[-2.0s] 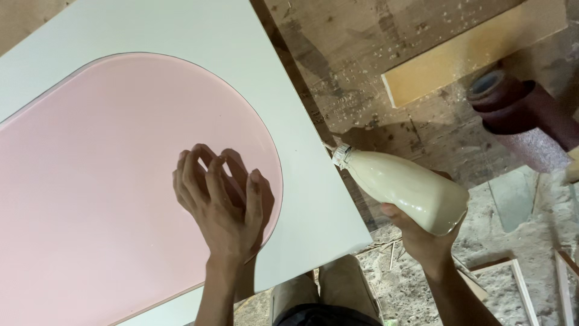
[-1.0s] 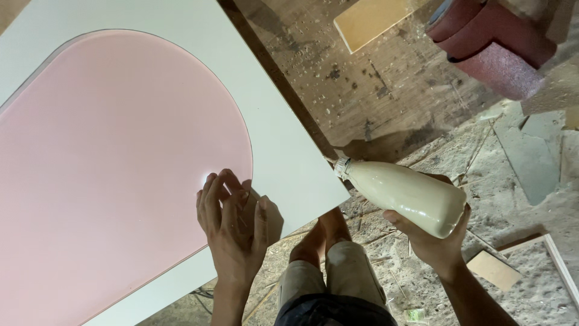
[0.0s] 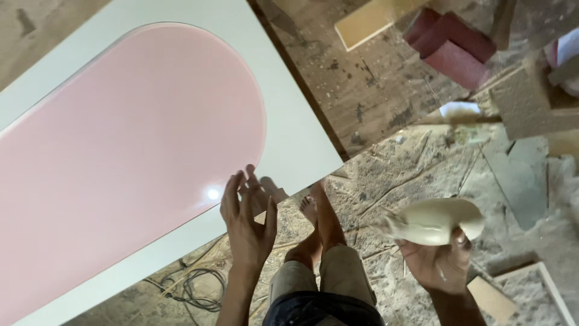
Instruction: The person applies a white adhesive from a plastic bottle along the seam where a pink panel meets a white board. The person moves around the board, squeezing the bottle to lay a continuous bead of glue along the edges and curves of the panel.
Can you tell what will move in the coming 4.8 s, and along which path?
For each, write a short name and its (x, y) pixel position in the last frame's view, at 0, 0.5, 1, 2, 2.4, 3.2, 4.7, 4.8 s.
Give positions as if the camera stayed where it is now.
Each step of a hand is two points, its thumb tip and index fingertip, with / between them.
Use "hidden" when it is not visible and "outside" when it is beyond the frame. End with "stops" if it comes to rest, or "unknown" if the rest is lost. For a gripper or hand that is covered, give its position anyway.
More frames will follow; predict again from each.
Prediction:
plastic bottle of white glue: (434, 222) (330, 241) outside outside outside outside outside outside
left hand: (271, 200)/(260, 186) (276, 317)/(274, 325) outside outside outside outside outside outside
right hand: (448, 235)/(430, 196) (352, 246)/(322, 220) outside outside outside outside outside outside

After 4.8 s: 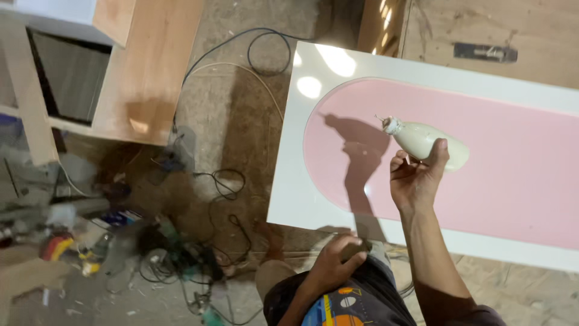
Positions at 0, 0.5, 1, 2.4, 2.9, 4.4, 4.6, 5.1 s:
plastic bottle of white glue: (427, 144) (382, 129) (328, 124) outside outside stops
left hand: (362, 255)/(359, 243) (234, 240)/(229, 234) (195, 188)/(192, 184) outside outside outside outside outside
right hand: (444, 138)/(416, 136) (402, 129)/(376, 121) (345, 128)/(324, 116) outside outside outside stops

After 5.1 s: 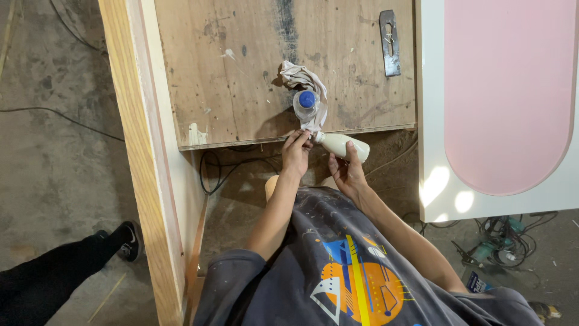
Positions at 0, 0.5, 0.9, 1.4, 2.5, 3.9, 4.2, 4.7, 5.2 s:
plastic bottle of white glue: (344, 146) (346, 150) (356, 161) (416, 202) (534, 202) (488, 157) (488, 159) (481, 169) (483, 177)
white cloth rag: (314, 91) (314, 92) (317, 116) stops
left hand: (309, 131)/(305, 130) (300, 129)/(298, 127) (285, 170)/(286, 170) (326, 259)/(335, 268) (386, 267)/(383, 269) (418, 262)/(404, 260) (417, 261)/(403, 259) stops
right hand: (351, 142)/(341, 152) (360, 144)/(341, 155) (374, 156)/(346, 160) (448, 200)/(407, 187) (555, 210)/(520, 191) (480, 163)/(490, 150) (476, 166)/(481, 168) (471, 177)/(488, 172) (473, 188)/(494, 176)

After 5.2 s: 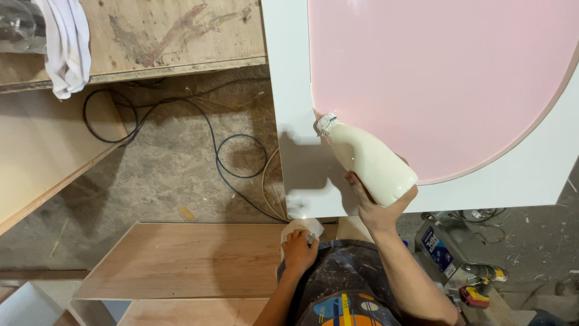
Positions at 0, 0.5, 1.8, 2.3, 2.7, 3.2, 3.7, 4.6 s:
plastic bottle of white glue: (370, 160) (373, 173) (399, 188) (411, 192) (420, 194) (433, 192) (447, 191) (472, 188)
left hand: (317, 239)/(309, 235) (316, 238)/(310, 236) (324, 237)/(318, 234) (333, 237)/(327, 234) (338, 237)/(332, 233) (347, 235)/(339, 232) (353, 232)/(346, 231) (347, 232)/(347, 232)
right hand: (351, 178)/(388, 159) (351, 190)/(386, 162) (370, 208)/(399, 169) (384, 215)/(409, 171) (398, 220)/(413, 173) (418, 221)/(427, 172) (431, 224)/(438, 171) (469, 216)/(465, 167)

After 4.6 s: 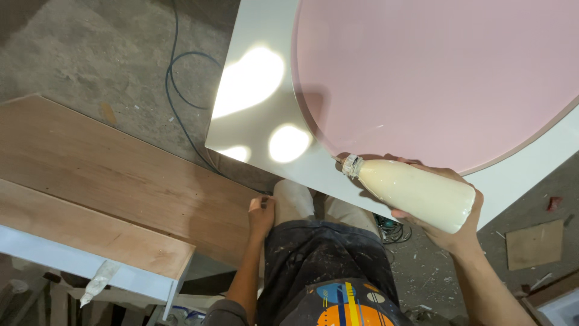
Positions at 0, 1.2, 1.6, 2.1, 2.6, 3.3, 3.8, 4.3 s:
plastic bottle of white glue: (413, 192) (454, 198) (473, 188) (490, 182) (507, 168) (545, 150) (567, 128) outside
left hand: (271, 198)/(271, 198) (313, 219)/(314, 221) (334, 219)/(338, 223) (349, 223)/(351, 226) (362, 224)/(363, 226) (384, 210)/(385, 210) (397, 209)/(398, 208) (413, 200)/(413, 202)
right hand: (395, 218)/(417, 169) (439, 226)/(452, 170) (459, 218)/(462, 163) (482, 212)/(477, 156) (505, 199)/(490, 146) (552, 182)/(522, 129) outside/(540, 109) outside/(553, 104)

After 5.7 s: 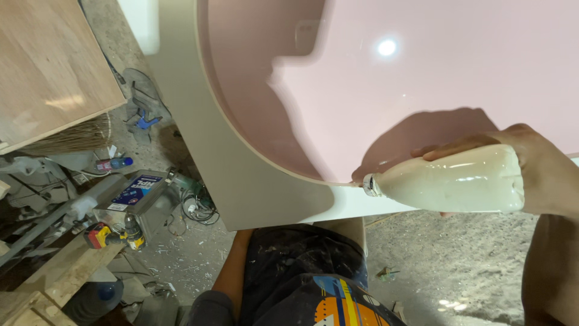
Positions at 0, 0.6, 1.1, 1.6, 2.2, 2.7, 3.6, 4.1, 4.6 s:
plastic bottle of white glue: (448, 181) (482, 166) (520, 154) (558, 142) outside outside outside outside outside
left hand: (246, 193)/(247, 193) (276, 206)/(276, 205) (305, 214)/(305, 215) (322, 217)/(321, 218) (339, 217)/(335, 218) (354, 209)/(347, 212) (370, 209)/(370, 216) (392, 207)/(393, 215) (412, 204)/(414, 213)
right hand: (472, 179)/(438, 162) (498, 200)/(462, 143) (538, 193)/(498, 133) (574, 187)/(532, 125) outside outside outside outside outside

